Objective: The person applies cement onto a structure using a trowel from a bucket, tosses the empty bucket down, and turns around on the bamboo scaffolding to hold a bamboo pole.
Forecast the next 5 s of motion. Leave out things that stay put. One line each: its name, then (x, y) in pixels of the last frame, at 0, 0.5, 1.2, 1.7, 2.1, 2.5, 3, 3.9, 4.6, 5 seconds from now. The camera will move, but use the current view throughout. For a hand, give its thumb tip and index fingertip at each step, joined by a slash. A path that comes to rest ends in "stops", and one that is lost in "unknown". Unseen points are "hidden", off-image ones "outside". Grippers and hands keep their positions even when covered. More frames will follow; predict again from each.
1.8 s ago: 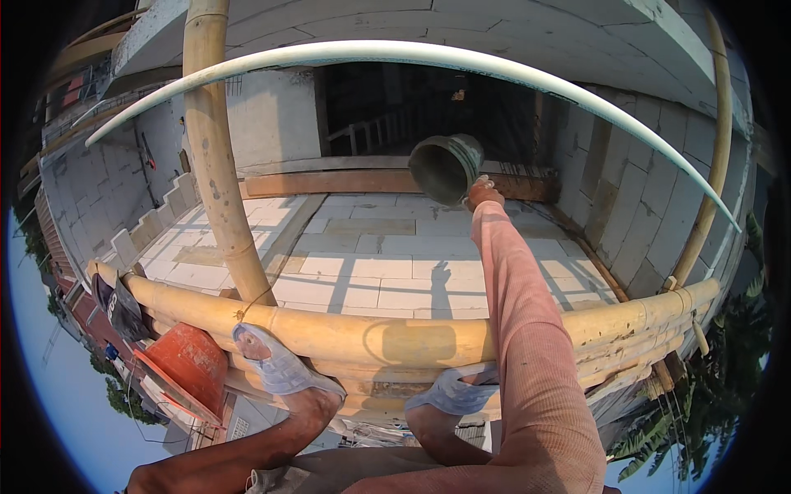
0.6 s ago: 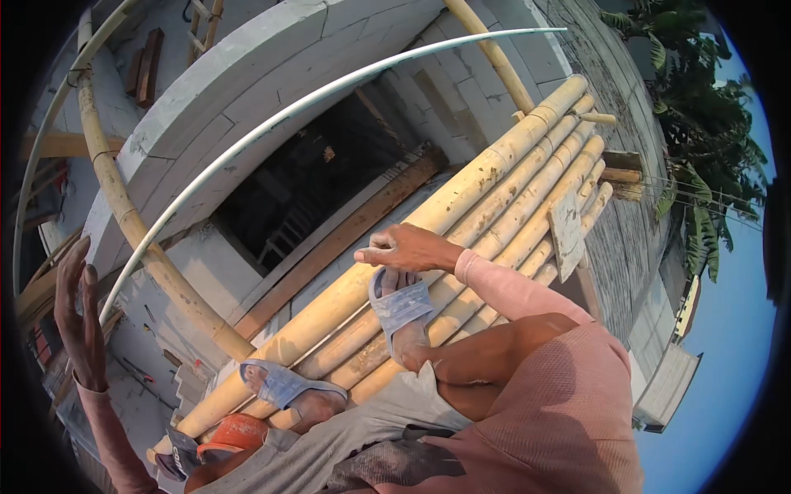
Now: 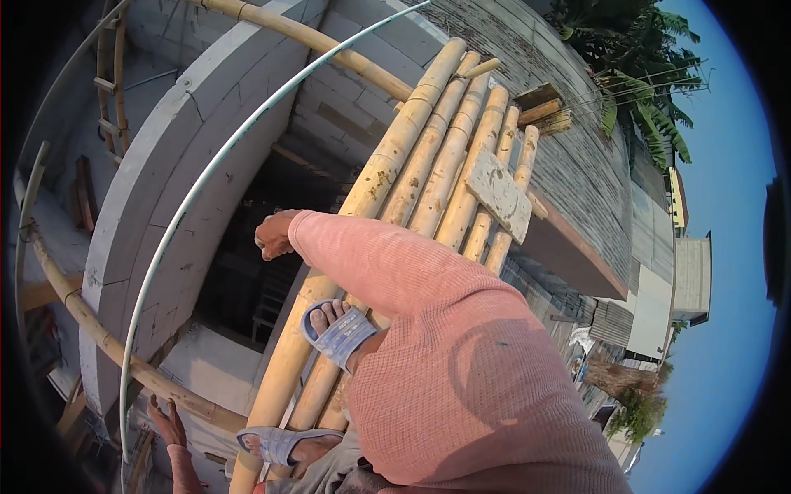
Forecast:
left hand: (166, 403)/(151, 397) (177, 392)/(178, 391) (178, 392)/(179, 393) (178, 392)/(178, 392) (177, 391)/(177, 389) (177, 390)/(174, 386) (176, 389)/(173, 386) (182, 390)/(175, 385) (171, 391)/(171, 386) (170, 391)/(176, 392)
right hand: (267, 252)/(270, 250) (320, 195)/(323, 189) (290, 214)/(295, 206) (298, 213)/(301, 205) (296, 208)/(301, 200) (303, 208)/(306, 200) (305, 207)/(306, 199) (312, 179)/(311, 173) (323, 184)/(324, 175) (319, 182)/(319, 184)

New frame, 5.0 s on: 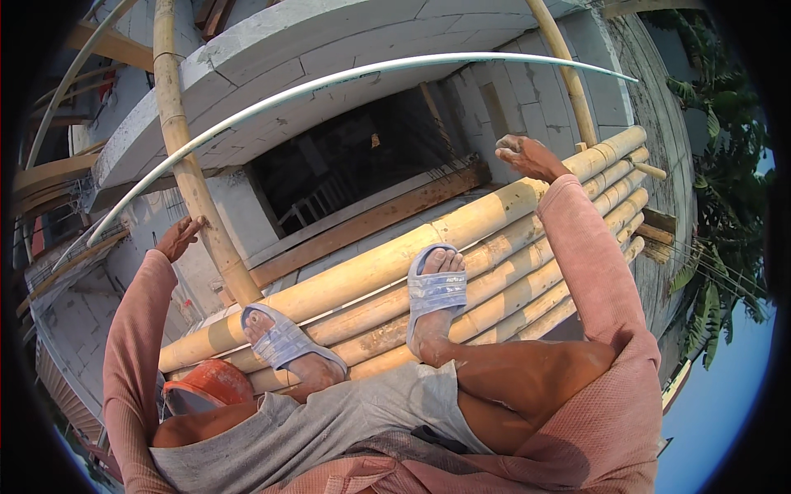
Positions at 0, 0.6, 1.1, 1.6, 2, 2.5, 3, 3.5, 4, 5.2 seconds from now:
left hand: (200, 213)/(201, 219) (204, 211)/(205, 217) (197, 211)/(197, 220) (203, 207)/(198, 215) (206, 220)/(203, 222) (205, 188)/(188, 189) (197, 202)/(191, 207) (189, 214)/(182, 215) (187, 216)/(181, 215) (202, 200)/(192, 206)
right hand: (506, 149)/(503, 151) (500, 149)/(504, 147) (471, 133)/(474, 130) (458, 147)/(458, 147) (450, 167)/(450, 164) (561, 167)/(574, 156) (547, 204)/(570, 179) (547, 208)/(569, 180) (547, 206)/(568, 177) (551, 201)/(567, 178)

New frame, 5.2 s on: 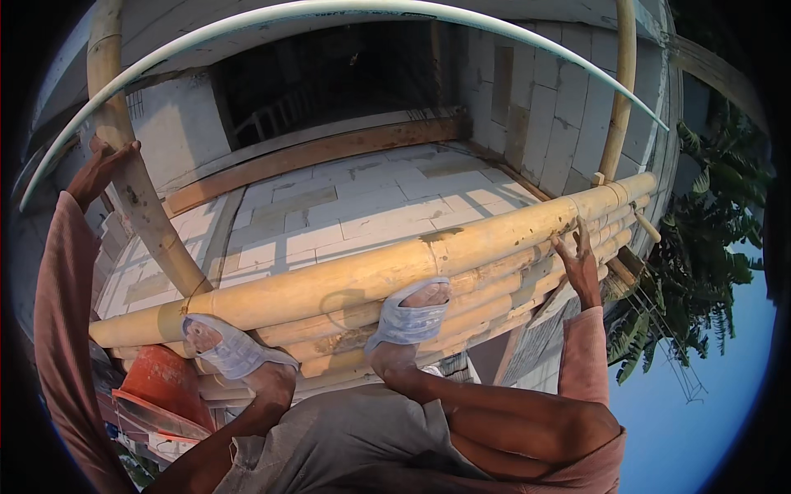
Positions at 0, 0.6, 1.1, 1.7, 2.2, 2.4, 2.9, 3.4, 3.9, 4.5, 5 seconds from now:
left hand: (134, 146)/(124, 149) (128, 156)/(122, 155) (136, 141)/(112, 140) (141, 141)/(132, 154) (145, 140)/(140, 150) (148, 132)/(144, 139) (150, 126)/(128, 122) (134, 139)/(109, 134) (138, 137)/(111, 131) (145, 129)/(117, 123) (145, 126)/(117, 121)
right hand: (555, 235)/(577, 213) (535, 253)/(564, 208) (540, 244)/(566, 203) (573, 208)/(573, 198) (565, 171)/(555, 184) (553, 155)/(547, 167) (543, 166)/(526, 162) (511, 150)/(507, 130) (518, 153)/(510, 153) (515, 147)/(514, 139) (522, 151)/(519, 144)

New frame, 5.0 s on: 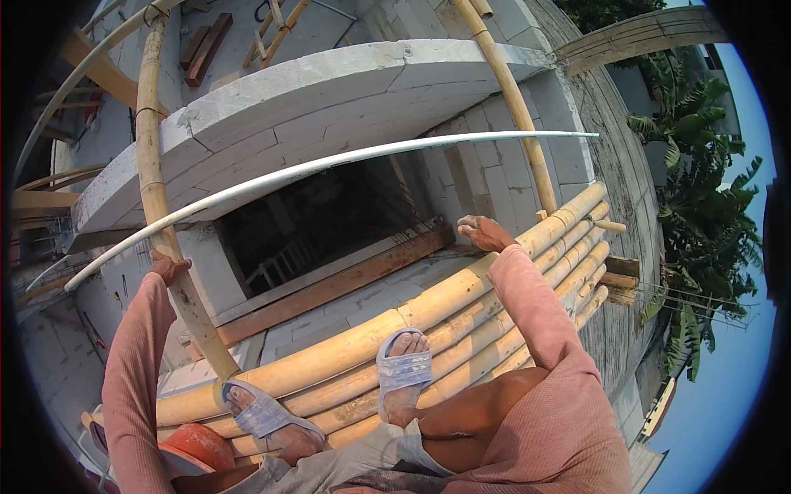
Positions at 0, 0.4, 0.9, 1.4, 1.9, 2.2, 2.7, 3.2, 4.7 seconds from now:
left hand: (186, 256)/(162, 249) (189, 256)/(163, 249) (188, 260)/(153, 252) (199, 252)/(163, 241) (201, 247)/(164, 237) stops
right hand: (461, 226)/(460, 223) (462, 226)/(463, 223) (453, 226)/(453, 223) (467, 217)/(466, 212) (433, 257)/(433, 249) (418, 238)/(426, 237) (421, 241)/(426, 238) stops

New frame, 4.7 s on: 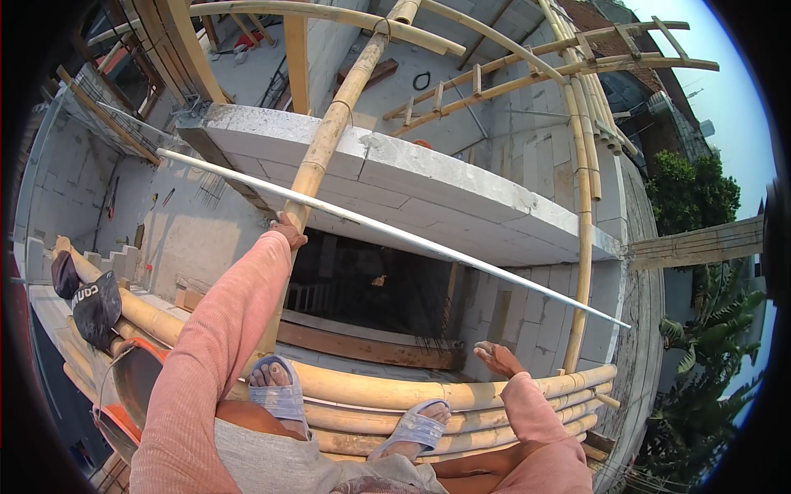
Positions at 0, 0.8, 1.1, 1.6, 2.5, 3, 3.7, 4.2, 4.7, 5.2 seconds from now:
left hand: (306, 236)/(276, 205) (304, 235)/(276, 205) (304, 235)/(273, 206) (300, 231)/(271, 204) (290, 234)/(263, 205) (304, 234)/(277, 206) (305, 235)/(277, 206) (303, 234)/(275, 206) (309, 233)/(279, 206) (313, 243)/(291, 206)

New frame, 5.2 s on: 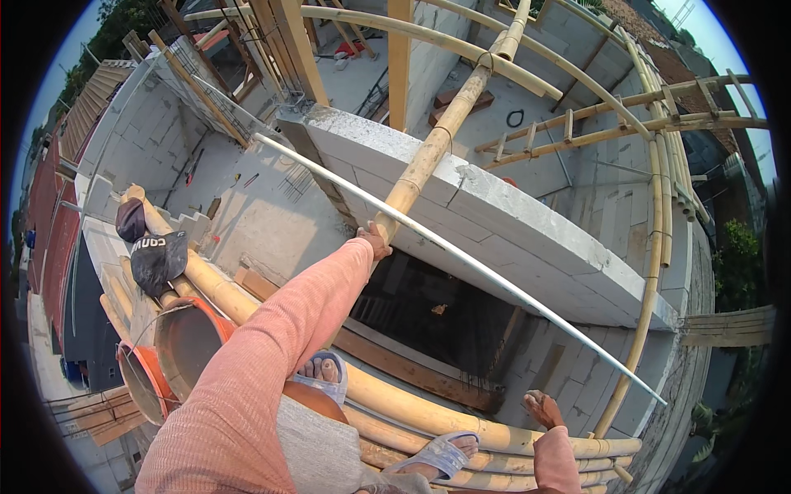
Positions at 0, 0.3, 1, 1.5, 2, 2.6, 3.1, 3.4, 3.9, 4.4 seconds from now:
left hand: (390, 256)/(375, 216) (389, 246)/(364, 214) (391, 247)/(368, 215) (390, 246)/(367, 215) (390, 240)/(366, 215) (388, 255)/(365, 216) (400, 250)/(373, 221) (387, 242)/(368, 217) (385, 249)/(366, 219) (398, 247)/(376, 216)

